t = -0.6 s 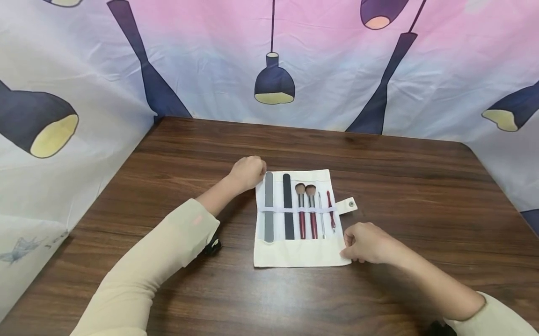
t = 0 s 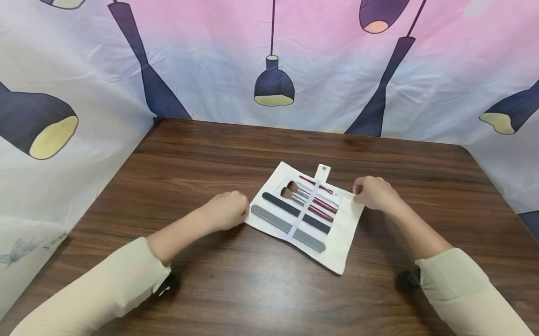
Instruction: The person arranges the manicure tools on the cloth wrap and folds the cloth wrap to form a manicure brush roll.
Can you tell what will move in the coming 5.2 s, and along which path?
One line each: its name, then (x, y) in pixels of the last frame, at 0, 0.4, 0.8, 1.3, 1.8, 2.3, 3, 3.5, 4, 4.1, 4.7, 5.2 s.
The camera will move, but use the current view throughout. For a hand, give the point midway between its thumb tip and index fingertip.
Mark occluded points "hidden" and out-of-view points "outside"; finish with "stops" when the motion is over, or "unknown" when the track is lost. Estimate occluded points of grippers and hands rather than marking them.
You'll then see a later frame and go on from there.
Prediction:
left hand: (234, 217) (241, 248) (247, 254) (246, 253) (245, 248) (253, 209) (252, 205) (264, 202) (264, 221) stops
right hand: (351, 199) (341, 189) (343, 181) (343, 254) (356, 254) (351, 222) (347, 216) (348, 217) (349, 213) (348, 212) (340, 227) (341, 222)

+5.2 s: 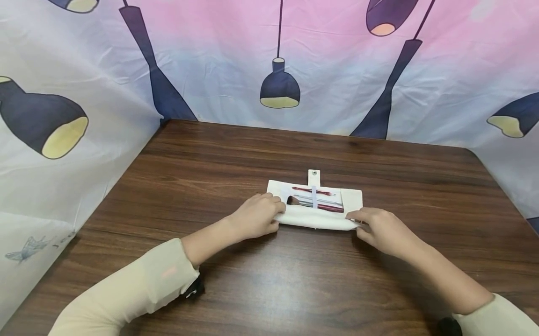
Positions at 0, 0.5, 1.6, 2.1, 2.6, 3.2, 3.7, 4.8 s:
white cloth wrap with manicure tools: (316, 209) (320, 219) (320, 220) (320, 220) (321, 221) (321, 220) (321, 220) hidden
left hand: (271, 221) (274, 216) (277, 207) (279, 206) (295, 218) (301, 219) (302, 218) unknown
right hand: (347, 224) (351, 220) (347, 213) (346, 215) (344, 214) (315, 198) (316, 203) unknown

